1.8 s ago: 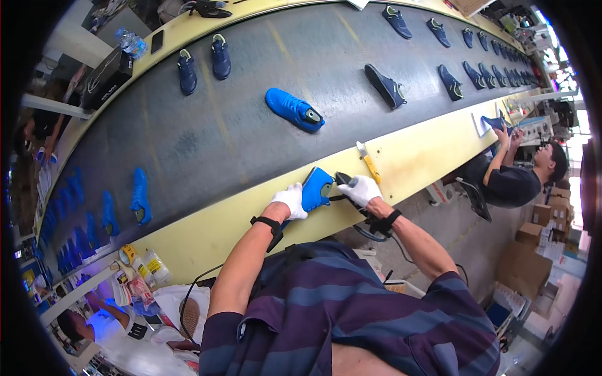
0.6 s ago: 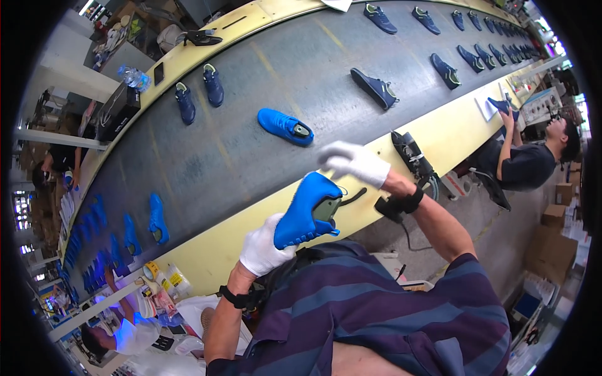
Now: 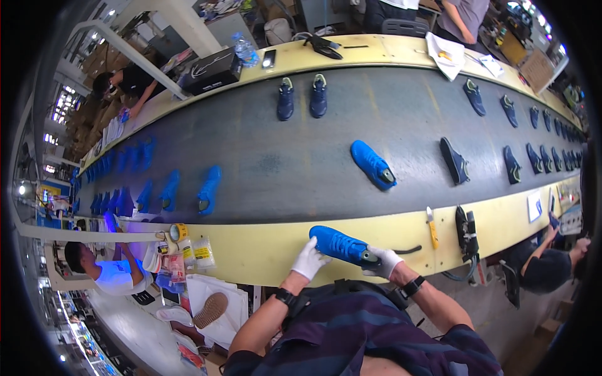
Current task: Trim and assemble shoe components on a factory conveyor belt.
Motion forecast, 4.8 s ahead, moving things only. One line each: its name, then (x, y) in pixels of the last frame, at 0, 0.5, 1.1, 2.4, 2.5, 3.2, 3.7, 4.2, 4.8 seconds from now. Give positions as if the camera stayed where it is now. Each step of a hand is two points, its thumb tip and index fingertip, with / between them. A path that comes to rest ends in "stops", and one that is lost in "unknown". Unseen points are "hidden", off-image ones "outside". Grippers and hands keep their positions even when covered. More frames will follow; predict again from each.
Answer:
bright blue sneaker: (340, 245) (306, 190) (272, 183) stops
bright blue sneaker: (373, 164) (373, 164) (361, 163) (367, 220) (364, 220) (365, 220) (367, 219) (359, 228) (355, 224)
left hand: (314, 237)/(326, 237) (307, 199)/(308, 197) (294, 237)/(284, 229) (353, 249)/(348, 235) (352, 250)/(348, 236) (361, 251)/(360, 237) (360, 254)/(360, 241) (337, 236)/(339, 236) (345, 227)/(350, 221)
right hand: (368, 247)/(364, 252) (319, 219)/(325, 219) (365, 177)/(375, 159) (340, 230)/(344, 238) (342, 232)/(345, 237) (339, 237)/(340, 238) (339, 239)/(341, 240) (368, 240)/(368, 239) (357, 246)/(356, 240)

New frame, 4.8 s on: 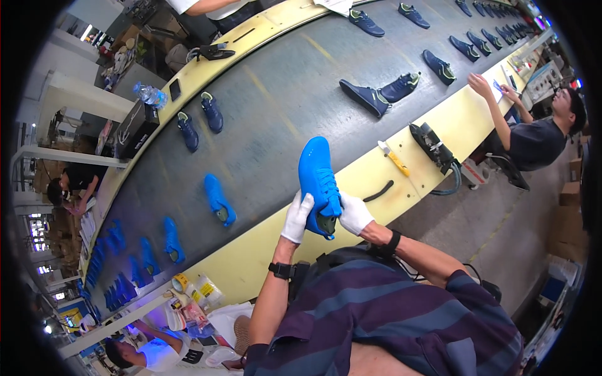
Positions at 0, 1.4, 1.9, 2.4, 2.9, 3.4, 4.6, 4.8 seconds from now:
bright blue sneaker: (319, 185) (317, 217) (323, 213) (337, 213) (341, 218) (344, 202) stops
small black handheld iron: (432, 148) (432, 148) (428, 145) (382, 195) (382, 193) (405, 195) (383, 202) (382, 200)
left hand: (308, 193)/(314, 185) (305, 214)/(321, 212) (307, 209)/(327, 206) (320, 202)/(339, 202) (323, 204)/(339, 204) (353, 208)/(353, 221) (327, 199)/(327, 195) (326, 199)/(326, 194)
right hand: (333, 205)/(329, 199) (392, 165)/(391, 157) (415, 142)/(420, 132) (377, 210)/(389, 200) (373, 205)/(384, 200) (398, 206)/(405, 197) (370, 188)/(381, 198) (370, 185)/(381, 195)

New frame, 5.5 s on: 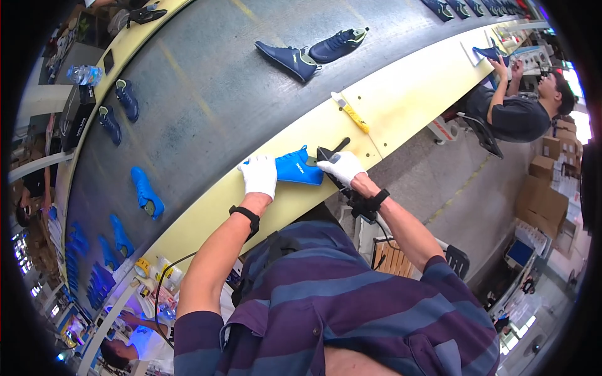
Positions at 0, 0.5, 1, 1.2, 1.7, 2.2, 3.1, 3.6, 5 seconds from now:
bright blue sneaker: (292, 167) (296, 168) (294, 167) (295, 166) (296, 168) (296, 166) (297, 168) (300, 169) (175, 165)
small black handheld iron: (337, 171) (335, 151) (331, 165) (330, 158) (345, 164) (331, 157) (342, 143) (390, 89) (400, 98)
left hand: (268, 167)/(267, 161) (267, 169)/(267, 162) (269, 167)/(268, 161) (269, 166)/(269, 160) (269, 168)/(267, 162) (270, 166)/(269, 159) (272, 168)/(271, 161) (274, 167)/(272, 160) (196, 171)/(200, 177)
right hand: (319, 164)/(333, 171) (317, 145)/(328, 154) (314, 156)/(329, 165) (311, 150)/(325, 158) (327, 165)/(341, 169) (311, 156)/(325, 160) (326, 138)/(337, 144) (382, 81)/(391, 74) (212, 198)/(205, 178)

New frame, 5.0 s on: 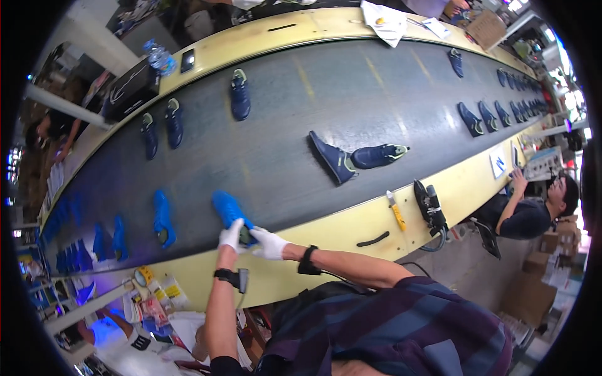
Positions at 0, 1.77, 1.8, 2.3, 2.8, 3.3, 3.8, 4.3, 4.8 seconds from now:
bright blue sneaker: (232, 215) (231, 239) stops
navy sneaker with green lining: (332, 158) (316, 225) (317, 226) (332, 246) (323, 236) (324, 227) stops
left hand: (238, 221)/(237, 226) (309, 244)/(320, 227) (310, 247)/(321, 229) (315, 246)/(331, 240) (302, 236)/(307, 234) (296, 241)/(297, 234) (294, 243)/(294, 237) (307, 237)/(302, 231) (318, 242)/(313, 235)
right hand: (252, 253)/(248, 232) (332, 273)/(336, 225) (333, 275)/(338, 227) (343, 269)/(346, 252) (318, 251)/(319, 246) (304, 246)/(306, 243) (309, 248)/(311, 244) (310, 249)/(313, 244) (331, 250)/(331, 243)

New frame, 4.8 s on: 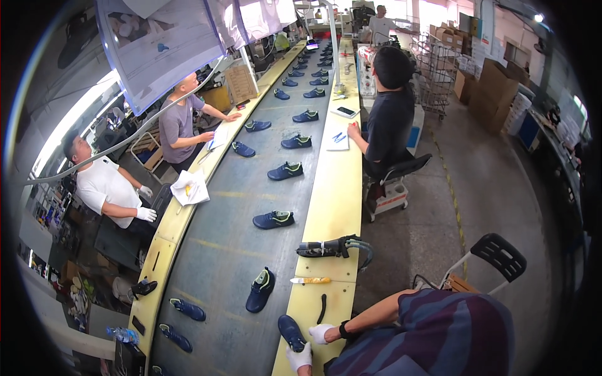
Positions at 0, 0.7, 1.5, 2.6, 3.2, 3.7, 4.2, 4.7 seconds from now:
small black handheld iron: (325, 248) (325, 248) (325, 248) (325, 248) (321, 251) (303, 297) (306, 314) (311, 299)
navy sneaker with green lining: (292, 334) (299, 335) (287, 329) (300, 347) (297, 349) (300, 340) (307, 341) (308, 354)
left hand: (301, 344)/(299, 343) (299, 340)/(298, 335) (276, 343)/(298, 330) (288, 348)/(299, 340) (285, 351)/(300, 344) (285, 343)/(304, 335) (290, 341)/(311, 335) (295, 355)/(308, 349)
right hand: (315, 338)/(313, 335) (289, 325)/(293, 324) (281, 295)/(267, 302) (295, 347)/(293, 341) (304, 254)/(305, 247) (300, 312)/(302, 303) (304, 333)/(307, 322) (310, 315)/(314, 306)

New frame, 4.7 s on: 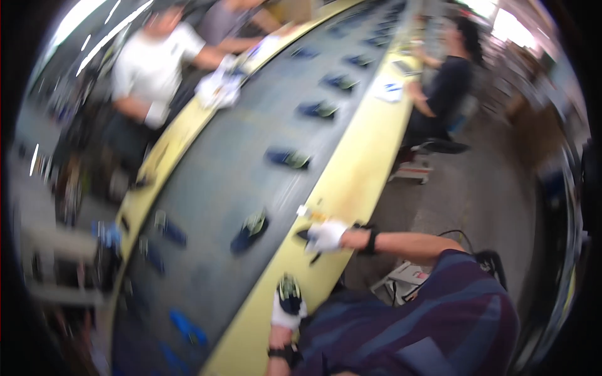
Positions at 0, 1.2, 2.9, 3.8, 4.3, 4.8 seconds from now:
small black handheld iron: (318, 235) (338, 193) (321, 205) stops
navy sneaker with green lining: (289, 293) (199, 286) (196, 312) stops
navy sneaker with green lining: (249, 232) (249, 232) (277, 258) stops
left hand: (275, 289)/(291, 288) (212, 295)/(222, 282) (285, 280)/(272, 274) (281, 275)/(279, 273) (275, 277)/(279, 277) (277, 272)/(280, 272)
right hand: (309, 252)/(315, 243) (329, 188)/(336, 179) (279, 277)/(274, 264) (281, 269)/(276, 264) (279, 275)/(280, 271) (288, 276)/(280, 272)

